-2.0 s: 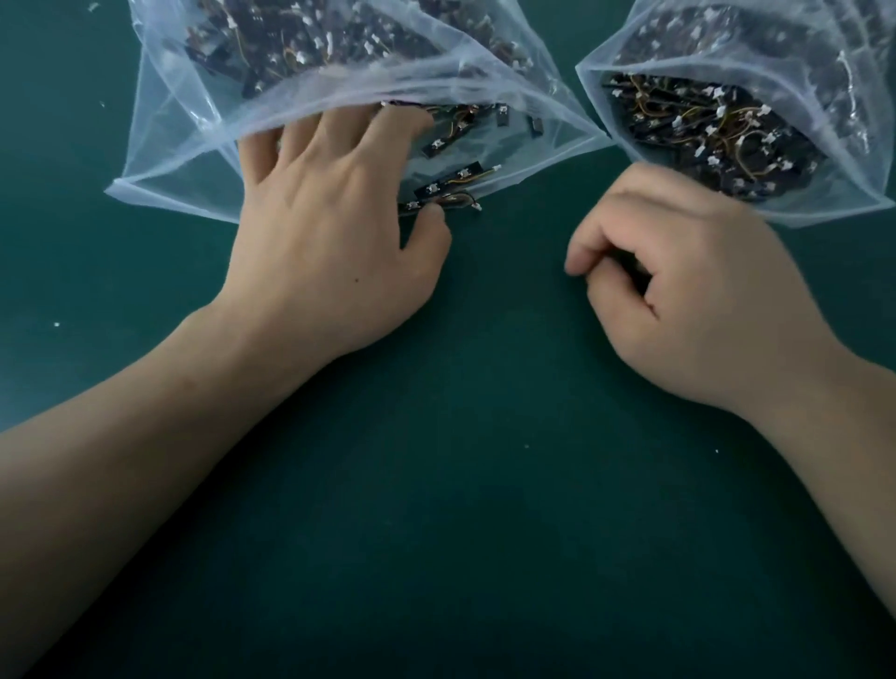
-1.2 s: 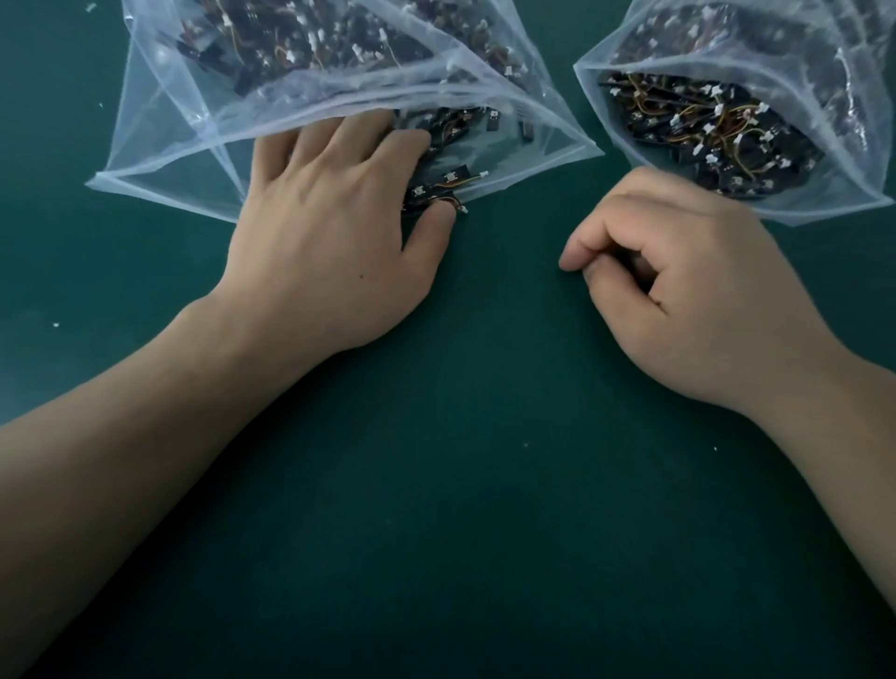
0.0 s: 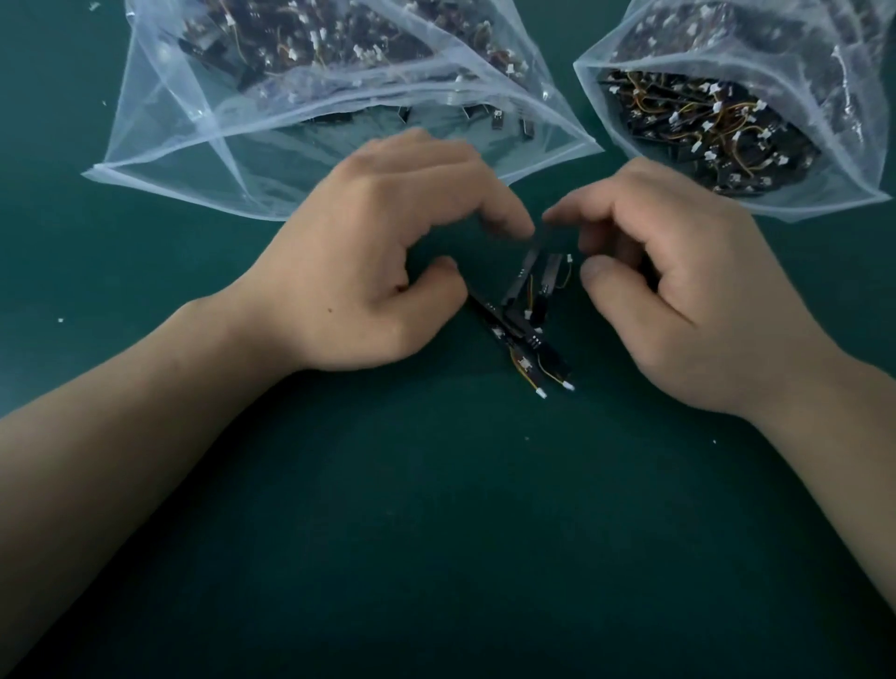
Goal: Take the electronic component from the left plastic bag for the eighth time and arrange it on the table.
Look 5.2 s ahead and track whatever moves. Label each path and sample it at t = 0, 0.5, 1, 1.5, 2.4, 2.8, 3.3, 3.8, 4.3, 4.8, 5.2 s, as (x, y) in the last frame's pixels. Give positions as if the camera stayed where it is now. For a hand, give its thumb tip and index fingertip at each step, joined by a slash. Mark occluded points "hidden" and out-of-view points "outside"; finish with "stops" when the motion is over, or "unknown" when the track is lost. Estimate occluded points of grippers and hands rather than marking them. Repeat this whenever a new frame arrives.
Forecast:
black circuit strip with orange wire: (550, 276) (570, 294) (605, 262) (571, 260) (576, 300) (576, 300) (572, 281) (555, 290) stops
black circuit strip with orange wire: (521, 279) (513, 301) (517, 298) (517, 298) (517, 298) (532, 289) stops
black circuit strip with orange wire: hidden hidden hidden (496, 242) (481, 285) (485, 292) (497, 289) (507, 297) (503, 305) (500, 295) (500, 295)
left hand: (429, 269)/(498, 245) (434, 287)/(492, 299) (489, 308)/(495, 295) (459, 240)/(495, 222) (456, 262)/(475, 261) (478, 286)/(491, 271) (500, 297)/(491, 281) (514, 306)/(499, 287) (503, 260)/(488, 268) (446, 253)/(447, 272) (426, 319)/(443, 312)
right hand: (591, 264)/(551, 226) (599, 281)/(574, 275) (591, 273)/(601, 251) (552, 260)/(564, 226) (538, 324)/(560, 294) (524, 326)/(532, 293) (570, 313)/(572, 267) (555, 320)/(558, 272) (547, 329)/(569, 274) (553, 308)/(577, 275) (566, 270)/(587, 276)

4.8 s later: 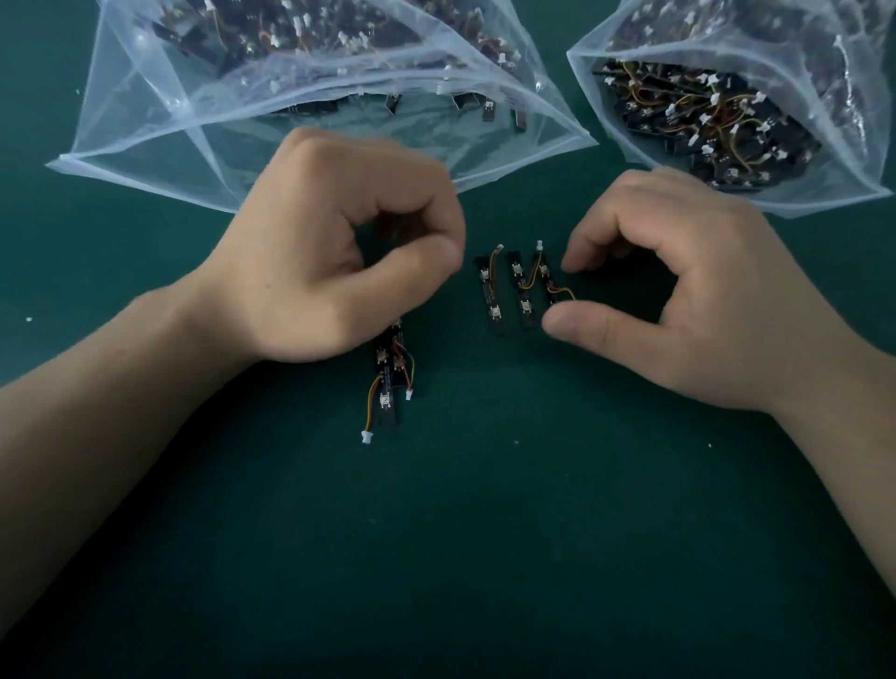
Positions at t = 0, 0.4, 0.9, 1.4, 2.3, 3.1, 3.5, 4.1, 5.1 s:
black circuit strip with orange wire: (399, 357) (399, 357) (399, 357) (448, 315) (451, 303) (453, 299) stops
black circuit strip with orange wire: (385, 382) (385, 382) (384, 380) (428, 319) (419, 331) (414, 328) (418, 296) (421, 306) (421, 306)
left hand: (433, 249)/(435, 270) (413, 319)/(430, 311) (402, 258)/(434, 281) (388, 213)/(430, 232) (404, 288)/(435, 272) (397, 278)/(436, 261) (403, 295)/(451, 263) (393, 158)/(355, 119) (368, 158)/(375, 125)
right hand: (544, 307)/(569, 273) (558, 268)/(580, 273) (414, 478)/(394, 405) (446, 431)/(427, 352) (586, 227)/(573, 237) (578, 244)/(572, 265) stops

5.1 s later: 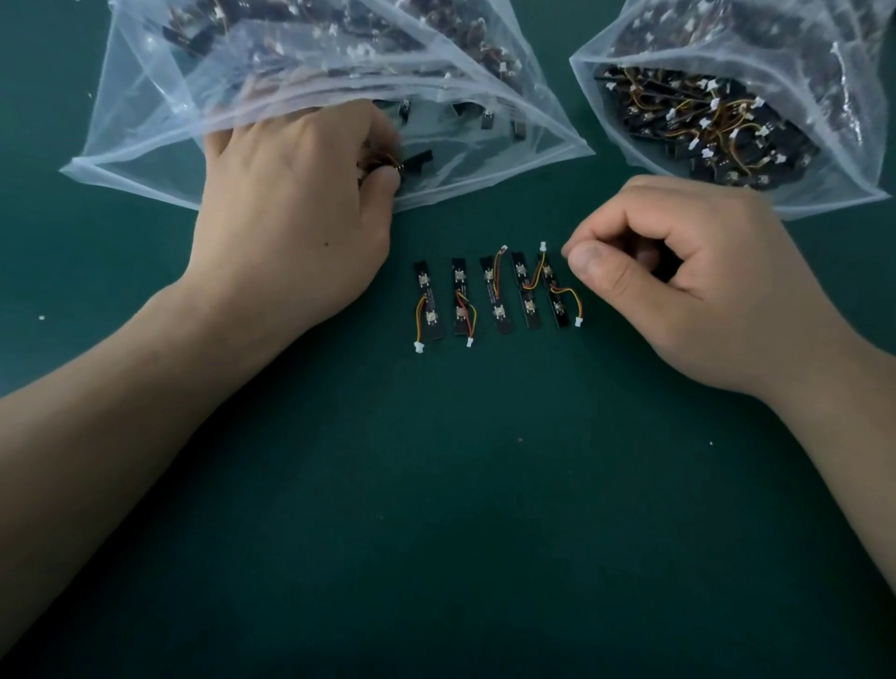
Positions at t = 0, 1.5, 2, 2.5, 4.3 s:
black circuit strip with orange wire: hidden hidden (493, 382) (517, 415) (575, 381)
black circuit strip with orange wire: hidden hidden (480, 426) (480, 426) (510, 467)
left hand: (375, 160)/(382, 128) (514, 230)/(526, 238) unknown
right hand: (580, 246)/(574, 271) (575, 244)/(571, 263) (582, 246)/(579, 266) (520, 417)/(519, 392) (574, 389)/(579, 353)

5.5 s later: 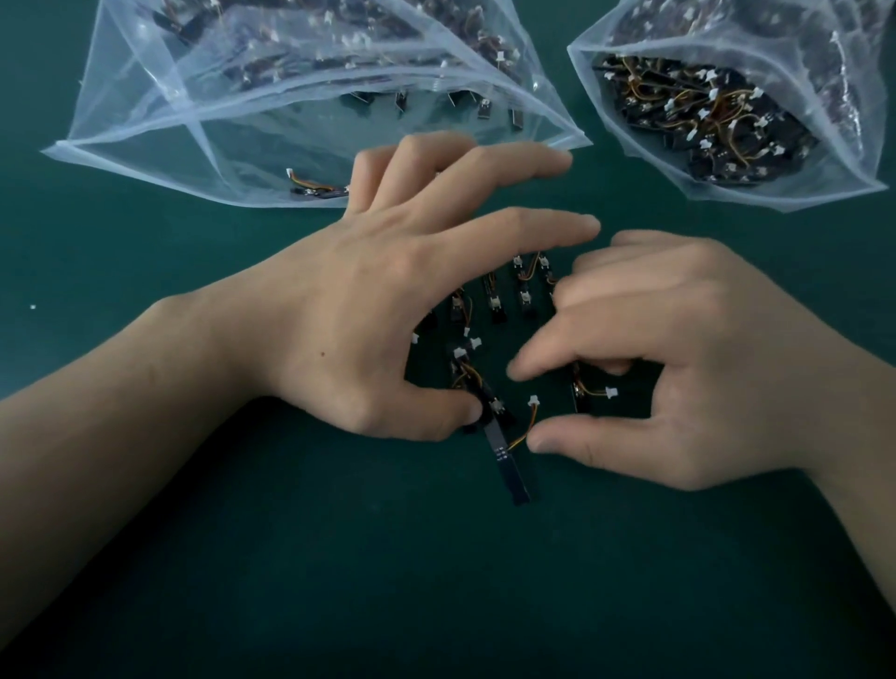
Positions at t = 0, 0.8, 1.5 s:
black circuit strip with orange wire: (504, 456) (516, 459) (524, 462)
black circuit strip with orange wire: (490, 396) (490, 396) (514, 390)
left hand: (479, 406)/(567, 217) (478, 401)/(569, 217) (472, 388)/(569, 217)
right hand: (524, 434)/(527, 382) (536, 408)/(516, 415) (527, 379)/(526, 380)

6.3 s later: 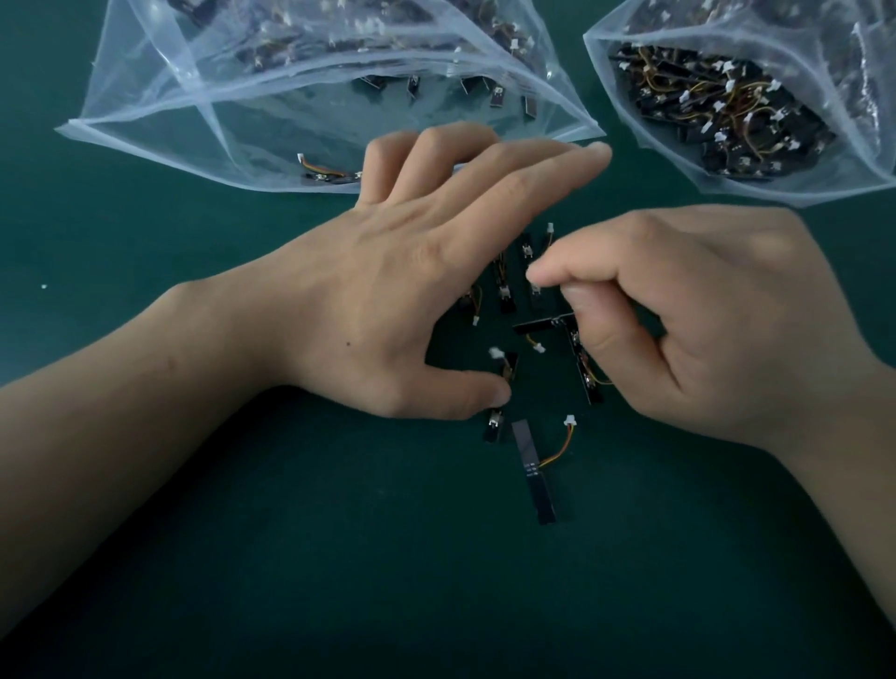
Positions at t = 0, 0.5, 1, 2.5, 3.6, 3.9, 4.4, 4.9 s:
black circuit strip with orange wire: hidden (542, 403) (542, 403) (504, 245) (528, 235) (528, 242) (525, 267) (519, 296)

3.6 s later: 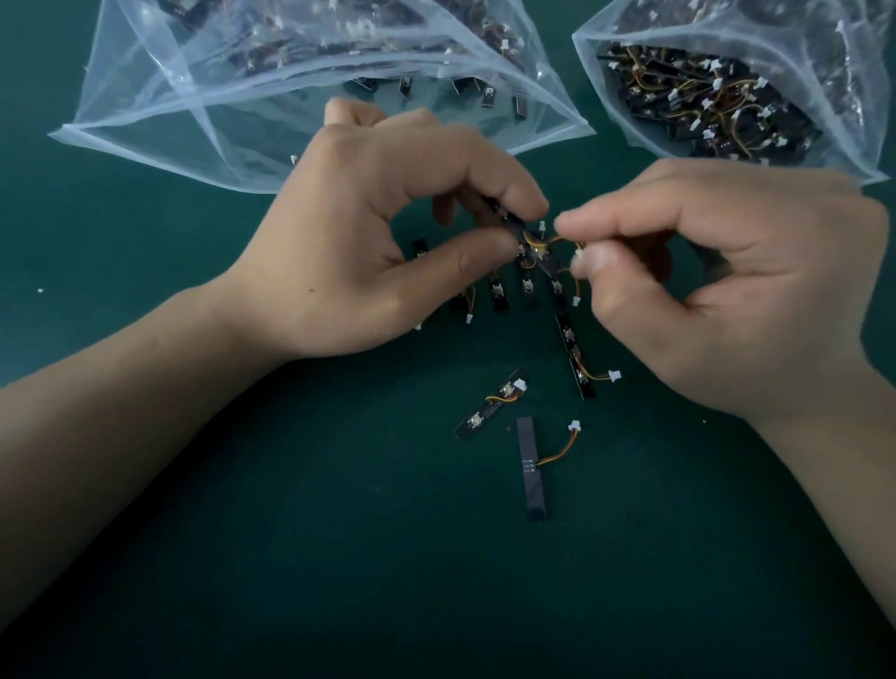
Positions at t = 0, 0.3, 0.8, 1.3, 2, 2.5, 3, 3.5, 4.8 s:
black circuit strip with orange wire: (574, 356) (574, 356) (574, 356) (574, 356) (574, 356) (574, 356) (572, 352) (570, 344) (564, 331)
black circuit strip with orange wire: (531, 468) (531, 468) (531, 468) (531, 468) (531, 468) (531, 468) (531, 468) (531, 468) (525, 374)
black circuit strip with orange wire: (521, 234) (521, 241) (518, 265) (512, 294) (522, 320) (544, 374) stops
left hand: (511, 234)/(523, 201) (508, 216)/(523, 189) (492, 235)/(527, 183) (490, 264)/(541, 165) (508, 263)/(560, 165) (484, 233)/(524, 160) (464, 214)/(508, 163) (467, 217)/(508, 172) (488, 238)/(515, 238)
right hand: (594, 229)/(564, 223) (575, 250)/(546, 246) (563, 254)/(551, 246) (519, 389)/(514, 236) (509, 371)/(527, 265) (552, 418)/(537, 303) (558, 355)/(585, 352) (547, 350)/(582, 354) (558, 346)/(584, 362)

